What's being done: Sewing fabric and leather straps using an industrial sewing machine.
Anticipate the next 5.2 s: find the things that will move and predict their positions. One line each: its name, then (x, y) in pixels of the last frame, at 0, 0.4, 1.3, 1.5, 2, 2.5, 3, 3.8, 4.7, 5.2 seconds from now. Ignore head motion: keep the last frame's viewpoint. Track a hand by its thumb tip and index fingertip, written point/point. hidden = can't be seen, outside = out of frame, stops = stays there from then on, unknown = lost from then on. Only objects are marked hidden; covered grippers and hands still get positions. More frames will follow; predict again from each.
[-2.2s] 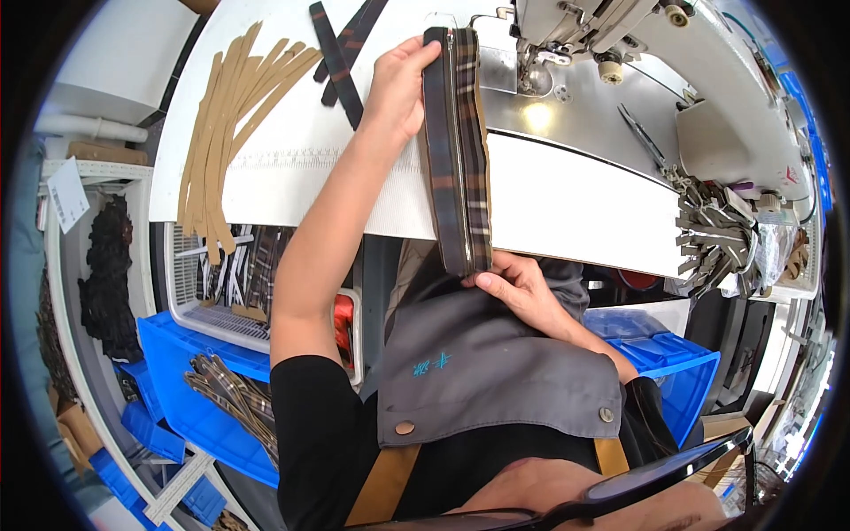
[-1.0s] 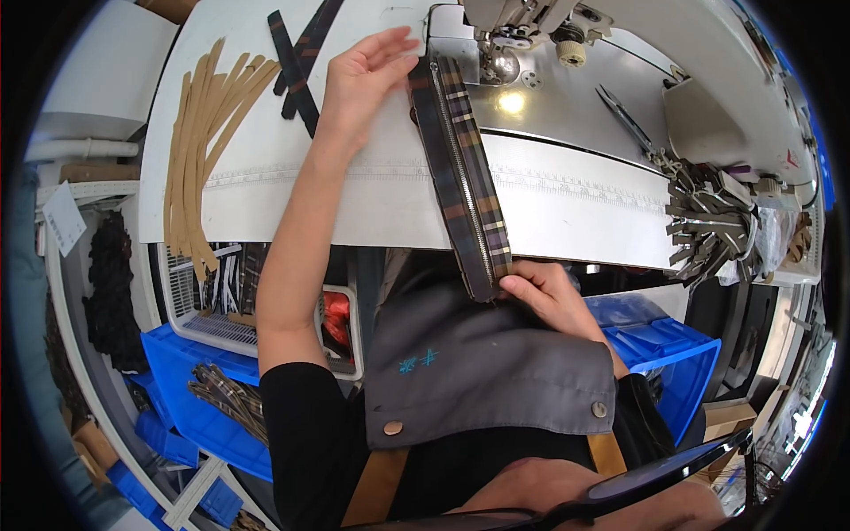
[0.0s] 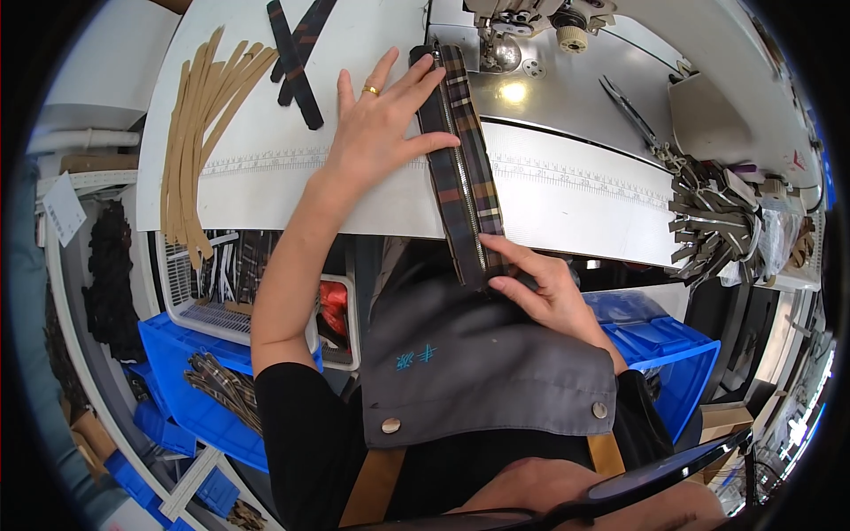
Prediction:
plaid zipper panel: (461, 169) (459, 172) (504, 156) (449, 160) (444, 204) (464, 228) (484, 207) (459, 307) (493, 227) (392, 261)
left hand: (451, 147)/(440, 72) (446, 189)/(443, 98) (424, 175)/(410, 138) (417, 221)/(394, 208) (444, 287)/(450, 267) (455, 314)/(458, 307) (455, 290)/(460, 283) (467, 354)/(485, 320) (431, 302)/(443, 286) (309, 229)/(319, 217)
right hand: (497, 279)/(486, 235) (488, 279)/(478, 234) (593, 176)/(608, 138) (539, 207)/(571, 140) (478, 241)/(469, 155) (474, 199)/(441, 168) (471, 181)/(452, 140) (441, 283)/(411, 237) (524, 176)/(531, 128) (481, 329)/(443, 285)

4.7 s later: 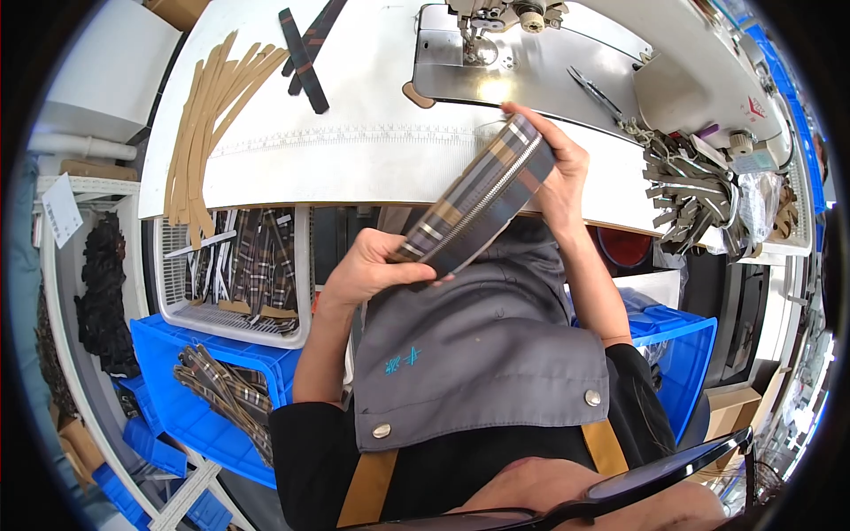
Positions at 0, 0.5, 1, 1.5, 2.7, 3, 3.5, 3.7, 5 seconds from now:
plaid zipper panel: (481, 195) (395, 232) (373, 239) (377, 239) (390, 242) (393, 241) (388, 240) (376, 231) (345, 243)
left hand: (426, 272)/(437, 258) (310, 208)/(319, 199) (305, 217)/(317, 217) (318, 210)/(330, 208) (337, 196)/(341, 194) (337, 193)/(343, 188) (331, 198)/(338, 192) (314, 218)/(315, 206) (293, 228)/(298, 226)
right hand: (506, 148)/(508, 106) (476, 296)/(437, 260) (425, 271)/(416, 269) (415, 276)/(402, 274) (414, 299)/(407, 298) (416, 293)/(403, 288) (417, 289)/(400, 286) (428, 255)/(414, 245) (399, 293)/(390, 294)

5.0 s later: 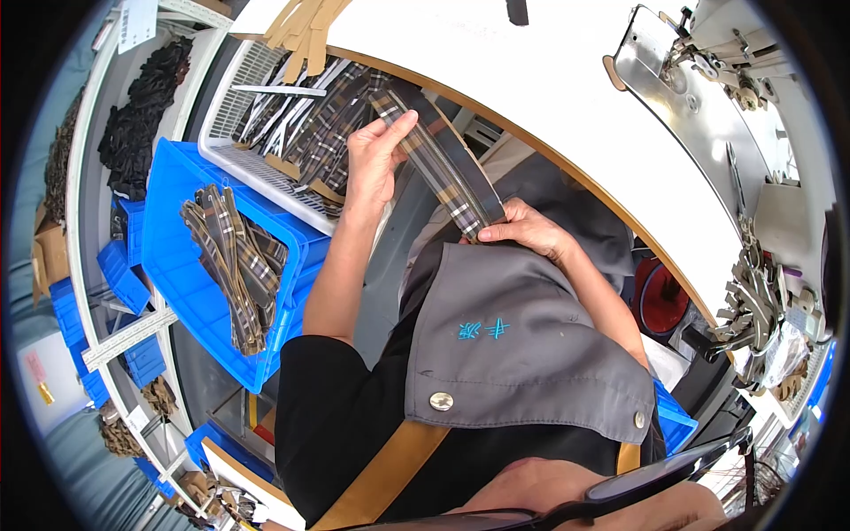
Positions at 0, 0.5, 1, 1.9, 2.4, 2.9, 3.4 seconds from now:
plaid zipper panel: (438, 159) (440, 155) (433, 148) (249, 238) (217, 229) stops
plaid fabric strip: hidden hidden hidden hidden (279, 89) (276, 84) (266, 57)
tan lining strip: hidden hidden hidden hidden hidden outside (407, 26)
left hand: (408, 114)/(413, 115) (391, 104)/(410, 111) (393, 127)/(403, 125) (243, 283)/(246, 303) (294, 116)/(294, 115) (267, 89)/(268, 87) outside
right hand: (480, 237)/(466, 233) (480, 235)/(465, 230) (480, 225)/(467, 224) (474, 204)/(462, 202) (535, 225)/(529, 211) (548, 157)/(539, 137) (472, 65)/(468, 58)

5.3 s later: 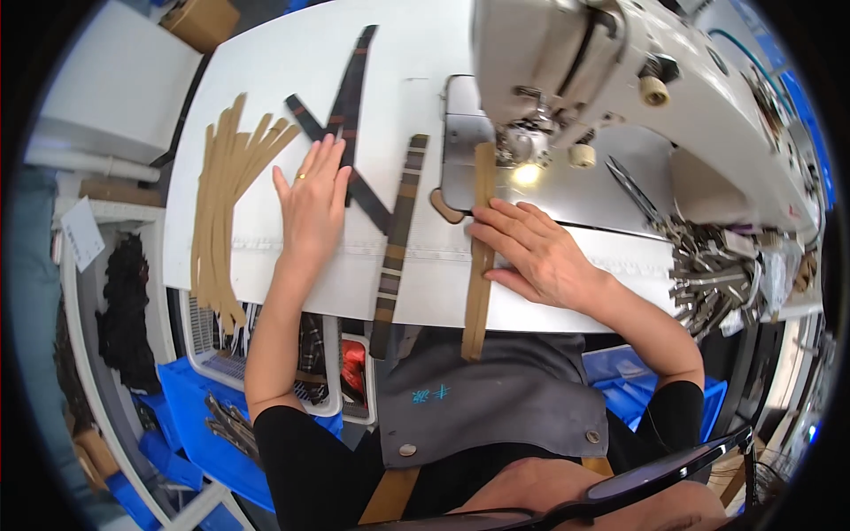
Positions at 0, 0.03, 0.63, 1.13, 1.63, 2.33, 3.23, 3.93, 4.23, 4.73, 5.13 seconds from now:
plaid fabric strip: (398, 246) (398, 246) (416, 250) (414, 253) (427, 251) stops
olive metal zipper: hidden hidden hidden hidden (710, 288) (628, 315) (578, 293) (555, 281) (554, 279) (506, 245) (508, 244)
bunch of dark plaid strips: (339, 149) (338, 149) (298, 153) stops
left hand: (361, 170)/(350, 143) (355, 170)/(345, 143) (419, 226)/(430, 180) (460, 215)/(470, 175) (480, 218)/(494, 186) (623, 355)/(619, 357) (570, 341)/(579, 347) (495, 230)/(497, 204) (489, 211)/(494, 169) (479, 187)/(489, 168) (483, 187)/(489, 170)
right hand: (488, 273)/(475, 227) (483, 271)/(468, 223) (460, 266)/(458, 210) (557, 279)/(562, 249) (715, 288)/(709, 272) (655, 291)/(643, 272) (590, 223)/(570, 200) (584, 262)/(560, 228) (577, 261)/(566, 239) (526, 204)/(522, 193) (523, 200)/(514, 185)

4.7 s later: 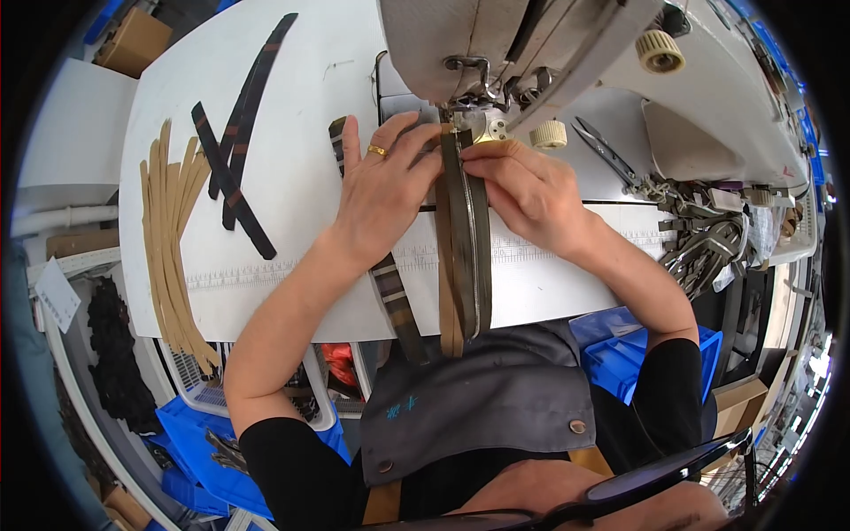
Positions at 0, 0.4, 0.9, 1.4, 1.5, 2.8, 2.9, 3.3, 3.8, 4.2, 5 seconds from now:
plaid fabric strip: (379, 259) (379, 259) (379, 259) (379, 259) (374, 241) (439, 233) (440, 234) (446, 236) stops
tan lining strip: (446, 246) (449, 238) (450, 236) (445, 243) (445, 243) (451, 264) (452, 266) (457, 304) (459, 306) (460, 310) hidden
left hand: (431, 172)/(438, 149) (435, 171)/(439, 152) (434, 174)/(443, 148) (416, 155)/(423, 134) (382, 161)/(385, 133) (425, 175)/(442, 152) (427, 175)/(442, 155) (428, 177)/(441, 159) (427, 174)/(446, 152) (426, 176)/(447, 151) (425, 167)/(448, 142)
right hand: (486, 185)/(479, 176) (483, 178)/(470, 164) (484, 176)/(480, 166) (471, 184)/(460, 154) (469, 183)/(460, 154) (465, 189)/(466, 161) (466, 191)/(469, 167) (465, 192)/(471, 170) (479, 185)/(468, 162) (478, 184)/(471, 161) (469, 171)/(481, 158)

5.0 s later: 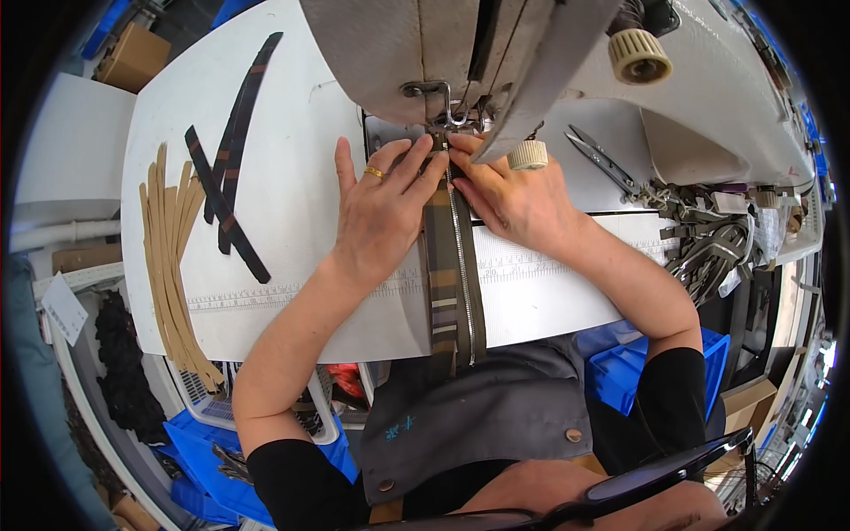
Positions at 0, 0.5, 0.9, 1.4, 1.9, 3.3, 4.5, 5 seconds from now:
plaid fabric strip: (441, 252) (438, 254) (440, 251) (443, 251) (443, 250) (425, 240) (431, 248) (437, 254)
left hand: (416, 185)/(438, 159) (415, 190)/(439, 158) (434, 184)/(439, 157) (438, 184)/(443, 155) (422, 194)/(439, 163) (437, 359)/(447, 343) (457, 355)/(458, 354) (435, 357)/(449, 367)
right hand: (460, 187)/(472, 174) (459, 188)/(471, 176) (462, 146)/(465, 134) (470, 149)/(459, 128) (465, 183)/(460, 158) (501, 373)/(495, 364) (468, 354)/(470, 361) (467, 358)/(471, 363)

